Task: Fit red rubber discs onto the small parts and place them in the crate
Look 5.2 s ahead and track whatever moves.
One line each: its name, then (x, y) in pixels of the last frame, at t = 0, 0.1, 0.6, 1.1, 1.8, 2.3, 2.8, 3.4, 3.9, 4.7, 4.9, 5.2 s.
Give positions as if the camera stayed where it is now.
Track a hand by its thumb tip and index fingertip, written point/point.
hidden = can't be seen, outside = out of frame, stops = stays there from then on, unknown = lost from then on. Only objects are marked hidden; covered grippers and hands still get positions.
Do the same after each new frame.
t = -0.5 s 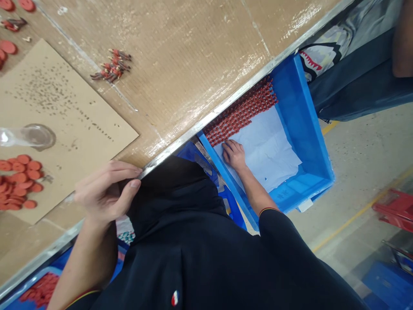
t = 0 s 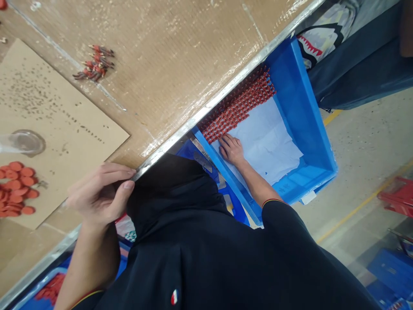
left hand: (133, 178)/(134, 177) (133, 178)/(134, 176) (133, 178)/(134, 177) (133, 178)/(134, 178) (133, 177)/(134, 177) (134, 177)/(134, 177) (133, 177)/(133, 177) (133, 177)/(134, 178) (132, 178)/(133, 178) (127, 183)/(129, 186) (127, 182)/(126, 184) (128, 181)/(127, 183)
right hand: (220, 147)/(217, 139) (220, 147)/(217, 139) (220, 147)/(217, 139) (220, 147)/(217, 139) (220, 147)/(217, 139) (220, 146)/(217, 139) (221, 146)/(219, 140) (225, 143)/(224, 136) (225, 142)/(224, 136) (234, 138)/(234, 130) stops

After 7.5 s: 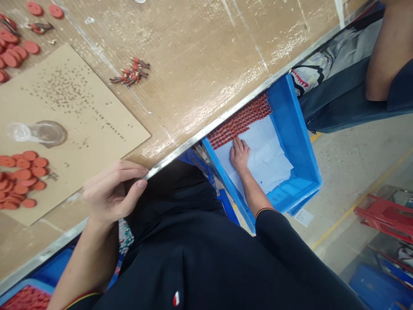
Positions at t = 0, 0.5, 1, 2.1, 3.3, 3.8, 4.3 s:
right hand: (232, 148)/(233, 139) (233, 148)/(233, 139) (244, 140)/(242, 135) (240, 135)/(239, 133) (237, 144)/(234, 141) stops

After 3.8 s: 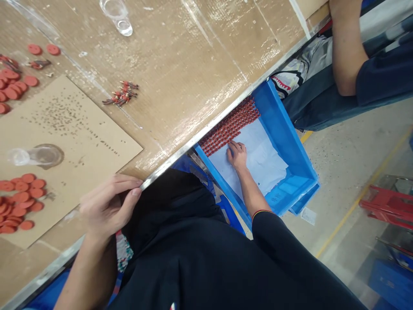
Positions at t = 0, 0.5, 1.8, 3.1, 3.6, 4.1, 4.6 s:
right hand: (229, 149)/(227, 145) (229, 149)/(227, 145) (271, 134)/(264, 115) outside outside outside outside

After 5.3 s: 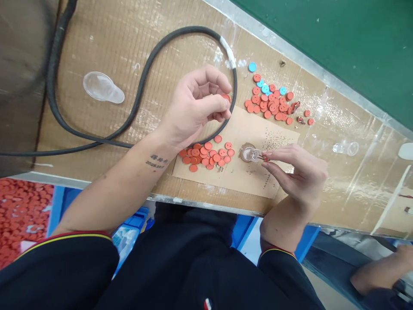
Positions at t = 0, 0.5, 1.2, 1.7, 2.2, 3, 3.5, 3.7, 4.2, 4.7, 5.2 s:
red rubber disc: (226, 100) (231, 101) (267, 156) (270, 154) (271, 153) (274, 158) (277, 161) (277, 161) (277, 159) (277, 161) (278, 163)
small brown and red figure part: (262, 158) (261, 158) (309, 162) (311, 164) (308, 168) (283, 168) (285, 168) (283, 169) (279, 166) (277, 166) (281, 166)
left hand: (228, 104)/(226, 94) (230, 98)/(232, 96) (276, 157)/(271, 149) (275, 162)/(272, 145) (278, 161)/(274, 146) (280, 171)/(274, 154) (278, 175)/(278, 152) (279, 174)/(280, 154) (279, 172)/(279, 153) (277, 181)/(282, 157) (275, 177)/(279, 168)
right hand: (259, 160)/(260, 161) (260, 160)/(260, 161) (305, 166)/(328, 172) (304, 167)/(335, 173) (300, 170)/(322, 168) (272, 167)/(291, 168) (271, 168)/(297, 171) (270, 168)/(294, 171) (269, 166)/(290, 170) (268, 166)/(287, 171) (269, 168)/(292, 172)

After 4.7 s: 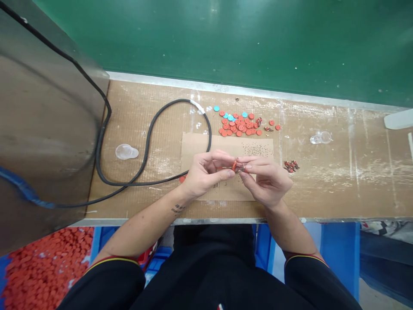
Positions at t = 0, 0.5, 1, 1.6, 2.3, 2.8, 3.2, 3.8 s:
red rubber disc: (234, 166) (235, 167) (235, 167) (234, 167) (234, 166) (236, 167) (240, 169) (242, 169)
small brown and red figure part: (240, 170) (241, 169) (241, 169) (241, 168) (240, 167) (242, 169) (246, 171) (248, 171)
left hand: (240, 180)/(235, 163) (239, 177)/(235, 171) (239, 175)/(235, 170) (239, 175)/(233, 168) (239, 175)/(234, 169) (239, 174)/(239, 171) (237, 178)/(240, 173) (235, 181)/(243, 173)
right hand: (238, 171)/(242, 171) (239, 173)/(244, 171) (239, 171)/(243, 171) (238, 172)/(243, 170) (238, 170)/(241, 172) (240, 173)/(244, 170) (240, 178)/(248, 170) (245, 179)/(247, 175)

